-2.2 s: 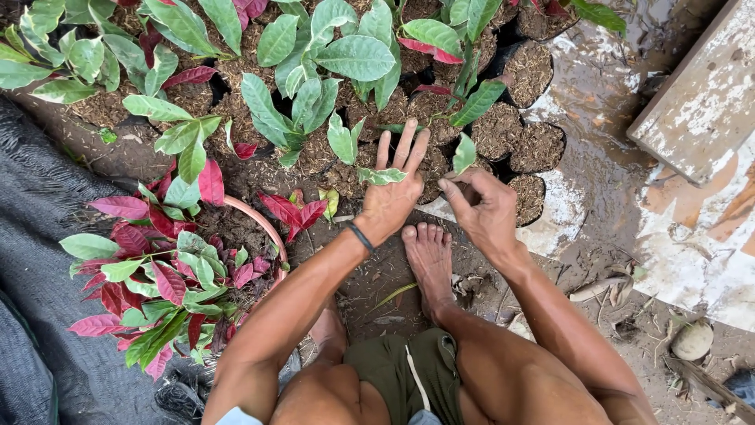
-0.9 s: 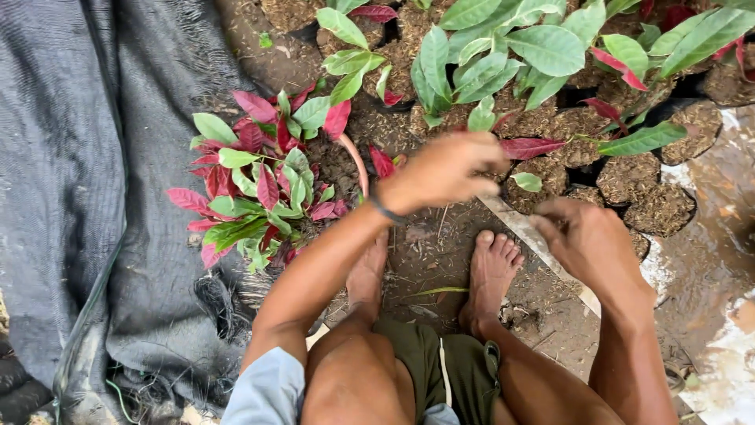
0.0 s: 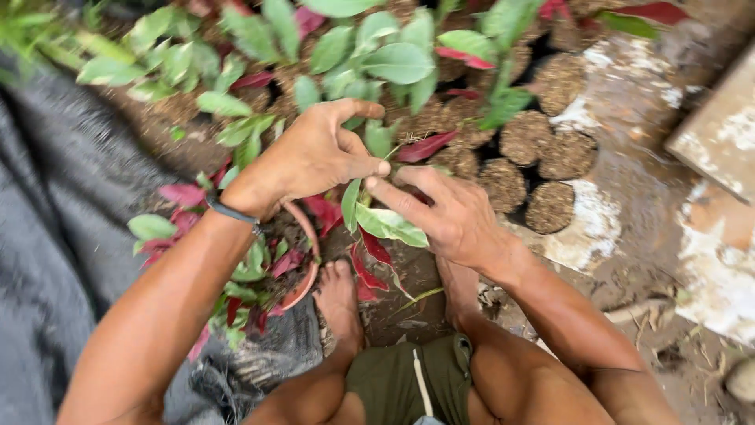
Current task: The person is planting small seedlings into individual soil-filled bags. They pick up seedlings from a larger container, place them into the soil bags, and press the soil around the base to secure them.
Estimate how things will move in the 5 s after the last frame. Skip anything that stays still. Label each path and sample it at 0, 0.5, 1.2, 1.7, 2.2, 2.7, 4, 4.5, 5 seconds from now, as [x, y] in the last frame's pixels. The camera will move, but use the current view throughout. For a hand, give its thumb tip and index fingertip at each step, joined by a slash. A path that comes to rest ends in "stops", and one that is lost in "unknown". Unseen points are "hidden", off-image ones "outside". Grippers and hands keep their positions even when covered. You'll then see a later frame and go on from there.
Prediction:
leafy variegated seedling with red undersides: [375, 222] [711, 153] [731, 113] [688, 119] [639, 101] [662, 126] [685, 126] [688, 128] [691, 135]
left hand: [388, 178]/[381, 118] [567, 110]/[587, 76] [552, 113]/[581, 24] [561, 112]/[573, 76] [576, 108]/[581, 36] [557, 101]/[591, 69] [560, 109]/[624, 70] [545, 115]/[594, 79] [556, 117]/[570, 83]
right hand: [387, 220]/[371, 186] [659, 113]/[649, 111] [713, 78]/[699, 102] [668, 70]/[667, 88] [630, 74]/[617, 75] [643, 113]/[634, 107] [669, 101]/[650, 109] [671, 99]/[651, 107] [673, 103]/[655, 114]

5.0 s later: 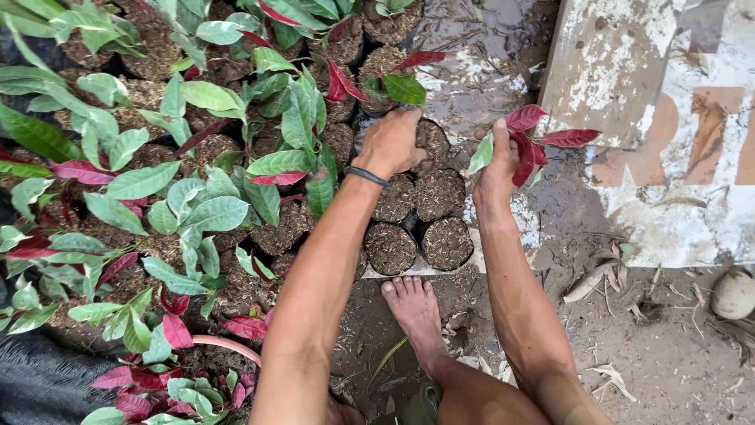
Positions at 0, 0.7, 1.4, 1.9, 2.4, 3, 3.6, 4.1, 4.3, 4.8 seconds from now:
leafy variegated seedling with red undersides: [526, 144] [514, 144] [455, 176] [419, 159] [418, 148] [407, 174] stops
left hand: [421, 155]/[421, 118] [413, 146]/[419, 134] [410, 142]/[422, 114] [417, 149]/[420, 142] [410, 147]/[416, 133] [391, 180]/[369, 162] [389, 237]/[384, 208] [168, 348]/[162, 347] [129, 410]/[134, 398] [188, 414]/[202, 412]
right hand: [499, 118]/[494, 129] [487, 119]/[493, 122] [460, 152]/[461, 166] [439, 153]/[430, 139] [455, 172]/[437, 144] [417, 170]/[417, 158] [406, 167]/[413, 157] [351, 163]/[351, 138] [208, 296]/[204, 290] [222, 416]/[212, 405]

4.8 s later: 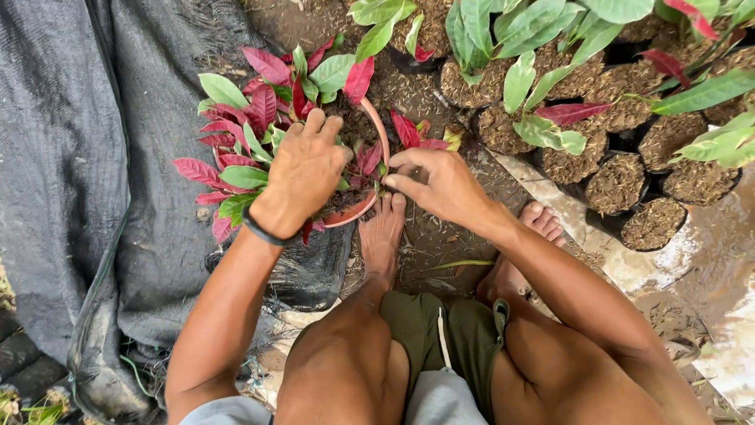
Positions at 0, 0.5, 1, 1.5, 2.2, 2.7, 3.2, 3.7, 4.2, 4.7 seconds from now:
seedling with narrow red and green leaves: hidden [523, 149] outside outside outside outside outside outside [745, 108] [722, 115]
small green and red seedling: hidden [446, 133] [473, 124] stops
left hand: [333, 155]/[336, 165] [419, 137]/[438, 111] [620, 182]/[643, 171] [693, 159]/[721, 96] [646, 162]/[682, 120] [654, 147]/[652, 135] [650, 143]/[646, 135] [646, 138]/[656, 102] [654, 157]/[692, 117] [656, 139]/[671, 132]
right hand: [395, 183]/[389, 166] [518, 178]/[516, 167] outside outside outside outside/[754, 162] [753, 157]/[747, 165] [748, 154]/[746, 158] [687, 140]/[692, 136] [675, 158]/[679, 153]

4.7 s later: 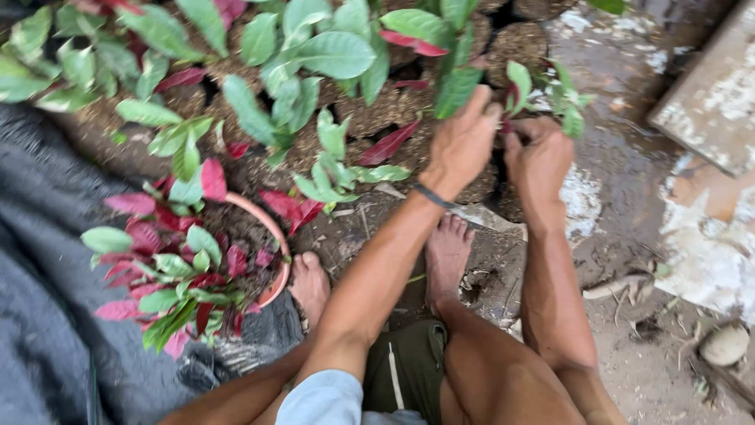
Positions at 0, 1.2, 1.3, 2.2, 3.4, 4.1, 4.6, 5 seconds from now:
seedling with narrow red and green leaves: [517, 91] [497, 99] stops
small green and red seedling: [326, 182] [452, 182] [562, 160] [564, 165] [486, 165] [474, 188] [464, 171] [464, 171]
left hand: [486, 125]/[495, 114] [463, 220]/[466, 163] [473, 204]/[480, 152] [465, 179]/[472, 168] [460, 208]/[466, 168] [456, 176]/[477, 166] [285, 232]/[270, 238] [192, 309]/[190, 307]
right hand: [508, 136]/[508, 130] [430, 189]/[436, 186] [500, 168]/[498, 173] [532, 167]/[533, 173] [486, 175]/[487, 175] [490, 174]/[486, 174] [472, 173]/[491, 171] [282, 283]/[284, 276]

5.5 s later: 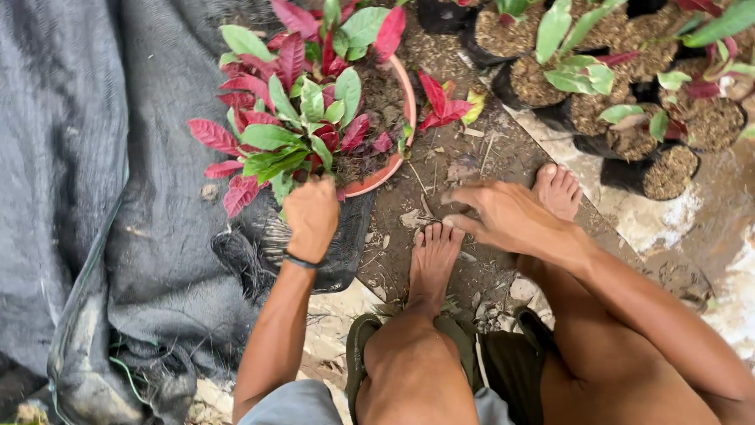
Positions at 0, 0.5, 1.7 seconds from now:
tiny seedling with red and green leaves: hidden [491, 193] [505, 160]
left hand: [332, 195]/[329, 191] [500, 194]/[493, 195] [519, 165]/[501, 164]
right hand: [448, 223]/[452, 214] [538, 222]/[530, 211] [533, 177]/[525, 178]

